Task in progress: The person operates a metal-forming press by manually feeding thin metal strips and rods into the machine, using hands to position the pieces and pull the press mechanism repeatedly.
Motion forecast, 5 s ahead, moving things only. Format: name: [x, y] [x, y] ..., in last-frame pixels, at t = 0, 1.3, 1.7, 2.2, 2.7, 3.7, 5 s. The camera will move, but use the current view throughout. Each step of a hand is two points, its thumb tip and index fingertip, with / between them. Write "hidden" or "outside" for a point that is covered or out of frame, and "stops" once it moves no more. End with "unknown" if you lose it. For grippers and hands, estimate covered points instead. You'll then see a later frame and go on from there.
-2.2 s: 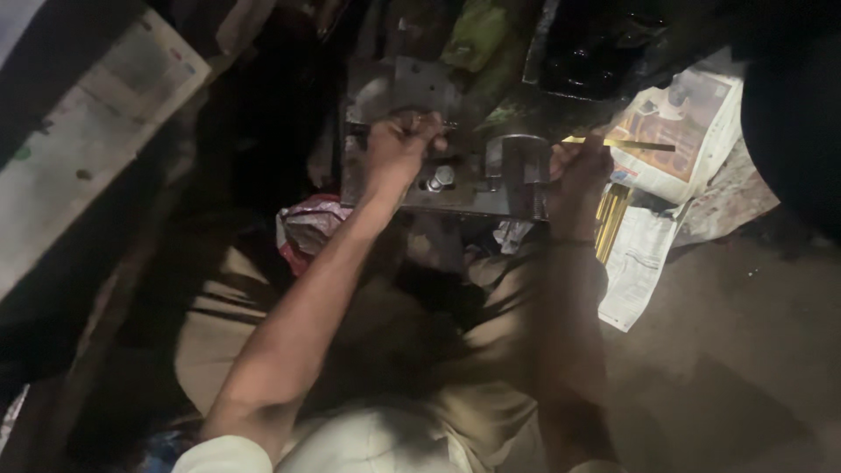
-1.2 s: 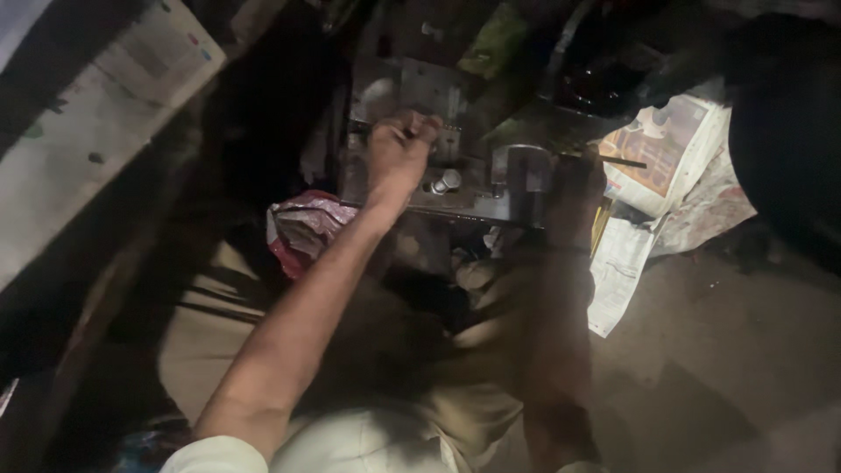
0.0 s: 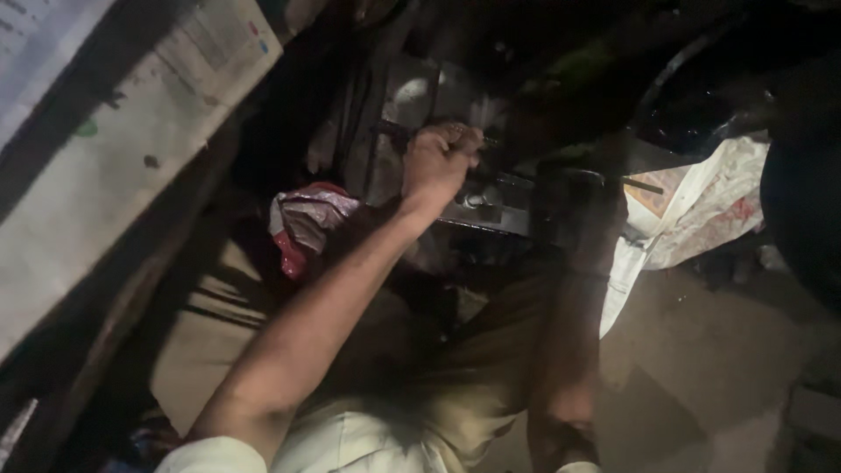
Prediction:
left hand: [475, 137]/[478, 142] [458, 134]/[444, 131] [472, 130]/[464, 139] [477, 133]/[467, 140] [462, 139]/[456, 142] [468, 136]/[464, 146] [485, 133]/[480, 141]
right hand: [568, 177]/[574, 167] [630, 173]/[600, 173] [629, 176]/[602, 172] [624, 182]/[604, 180] [624, 178]/[600, 176] [629, 180]/[604, 178] [630, 182]/[612, 175]

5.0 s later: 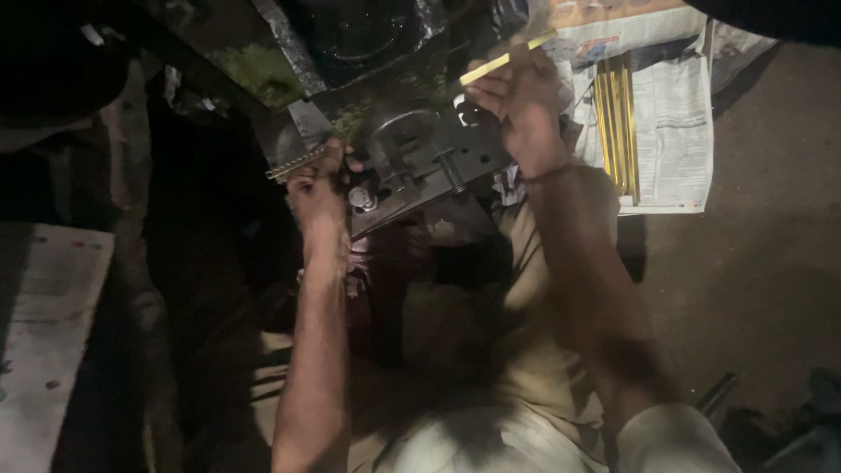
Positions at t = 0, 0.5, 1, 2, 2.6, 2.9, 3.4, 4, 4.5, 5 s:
brass strip: [467, 79] [468, 79] [460, 84] [463, 85] [469, 71] [472, 70] [471, 74] [321, 153] [314, 152] [310, 155]
left hand: [336, 140]/[345, 145] [334, 145]/[342, 152] [334, 152]/[345, 157] [331, 149]/[343, 153] [340, 133]/[349, 144] [340, 131]/[330, 143] [334, 138]/[343, 138] [332, 141]/[351, 160] [331, 148]/[315, 155] [329, 144]/[335, 150]
right hand: [521, 41]/[508, 47] [516, 43]/[502, 57] [500, 44]/[482, 63] [508, 46]/[492, 65] [508, 37]/[490, 57] [512, 38]/[505, 51] [520, 33]/[499, 53] [507, 46]/[494, 59] [496, 46]/[478, 67] [499, 43]/[482, 60]

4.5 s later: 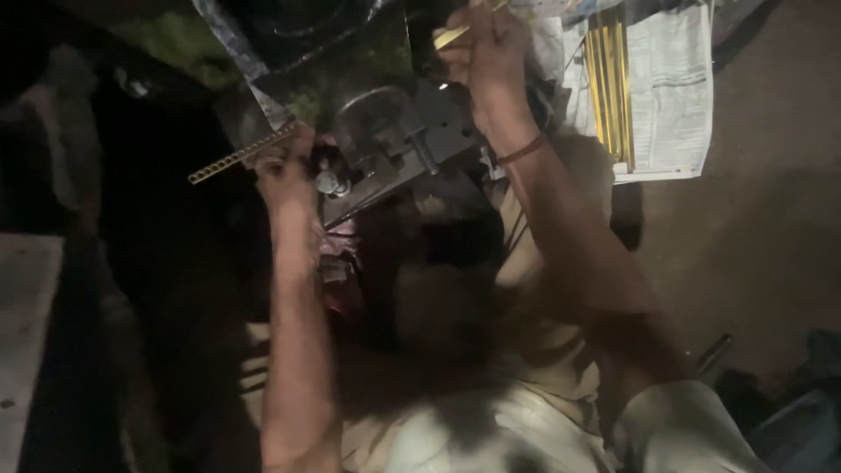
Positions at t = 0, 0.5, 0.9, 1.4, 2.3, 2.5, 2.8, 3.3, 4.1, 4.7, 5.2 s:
brass strip: [288, 131] [284, 134] [286, 128] [292, 120] [279, 130] [276, 129] [280, 127] [280, 130] [266, 140] [279, 125] [274, 135]
left hand: [305, 126]/[292, 134] [303, 122]/[311, 128] [303, 117]/[317, 124] [308, 106]/[328, 114] [295, 113]/[300, 119] [292, 115]/[290, 125] [298, 114]/[319, 136] [295, 115]/[299, 132] [281, 123]/[274, 136] [304, 113]/[289, 114] [290, 117]/[312, 129]
right hand: [479, 2]/[461, 28] outside/[466, 19] [487, 4]/[473, 25] outside/[476, 10] [485, 11]/[461, 22] [476, 12]/[461, 23] [471, 35]/[468, 17] [485, 42]/[463, 39] [465, 25]/[456, 29] [467, 25]/[462, 32] [469, 45]/[462, 26]

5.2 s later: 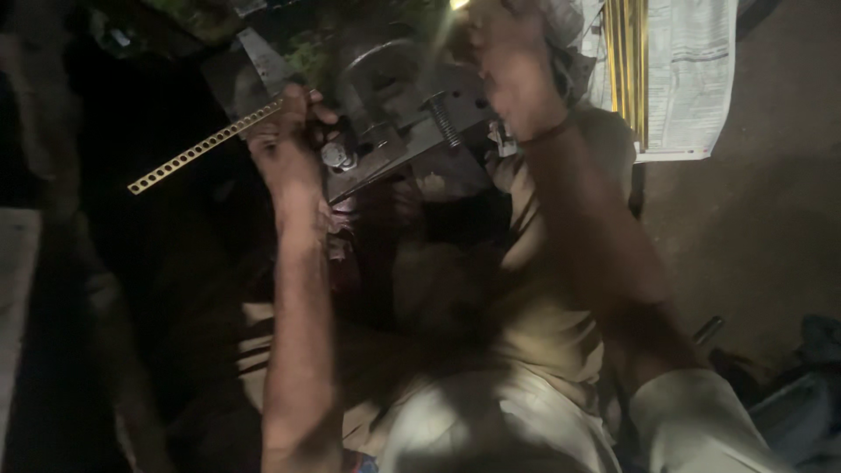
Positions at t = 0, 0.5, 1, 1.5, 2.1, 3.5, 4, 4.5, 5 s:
brass strip: [275, 106] [269, 111] [255, 107] [263, 104] [263, 109] [256, 104] [255, 126] [241, 123] [231, 124]
left hand: [293, 87]/[316, 101] [288, 92]/[310, 110] [284, 99]/[275, 108] [290, 89]/[282, 96] [288, 91]/[316, 111] [291, 86]/[300, 96] [295, 97]/[320, 122] [293, 99]/[294, 109] [283, 96]/[283, 114]
right hand: [480, 16]/outside [472, 19]/[469, 19] [456, 21]/[454, 39] [465, 22]/[453, 23] [476, 7]/[465, 21] [450, 15]/[448, 17] [478, 32]/[461, 19] [455, 30]/[459, 19] [433, 15]/[435, 13]

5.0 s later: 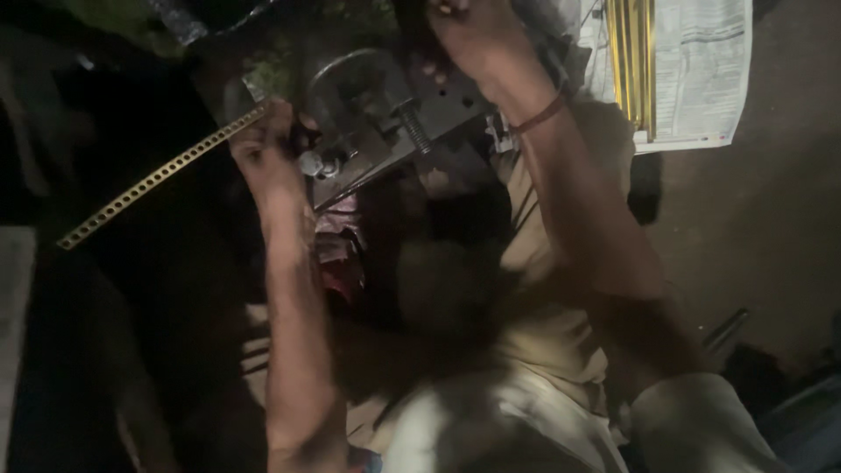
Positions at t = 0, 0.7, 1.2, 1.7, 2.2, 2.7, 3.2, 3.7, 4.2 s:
brass strip: [230, 129] [233, 122] [230, 117] [214, 131] [205, 142] [201, 144] [214, 134] [213, 129] [211, 125]
left hand: [281, 99]/[282, 116] [290, 87]/[289, 111] [295, 84]/[290, 105] [281, 104]/[255, 107] [275, 109]/[246, 115] [286, 114]/[253, 94] [295, 116]/[266, 112] [282, 95]/[252, 88] [273, 90]/[256, 91]
right hand: [431, 10]/[433, 8] [446, 9]/[442, 18] [455, 18]/outside [437, 9]/[438, 4] [423, 32]/[425, 9] [422, 34]/outside outside [633, 138]/[643, 131] [642, 131]/[642, 127]

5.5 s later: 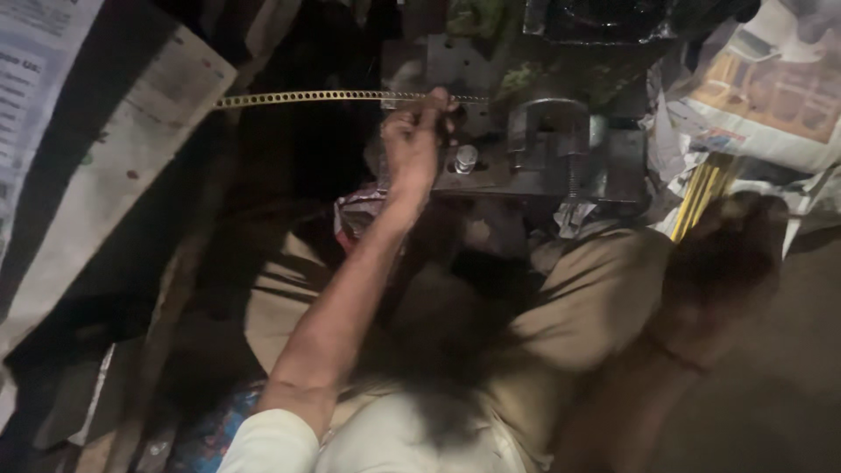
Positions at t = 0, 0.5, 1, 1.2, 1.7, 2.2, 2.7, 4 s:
brass strip: [344, 96] [342, 99] [336, 95] [326, 95] [319, 98] [314, 96] [262, 134] hidden
brass strip: hidden [746, 176] [734, 166] [724, 162] [719, 167] [721, 158] [724, 170] [745, 220]
left hand: [441, 89]/[453, 104] [434, 93]/[448, 108] [425, 91]/[436, 108] [417, 91]/[430, 108] [410, 93]/[426, 106] [408, 94]/[420, 110] [356, 119]/[372, 140] [431, 242]/[433, 229]
right hand: [737, 223]/[731, 209] [709, 148]/[703, 127] [721, 159]/[707, 138] [684, 169]/[686, 156] [710, 157]/[696, 149] [701, 159]/[691, 152] [681, 174]/[675, 170] [694, 217]/[671, 198]

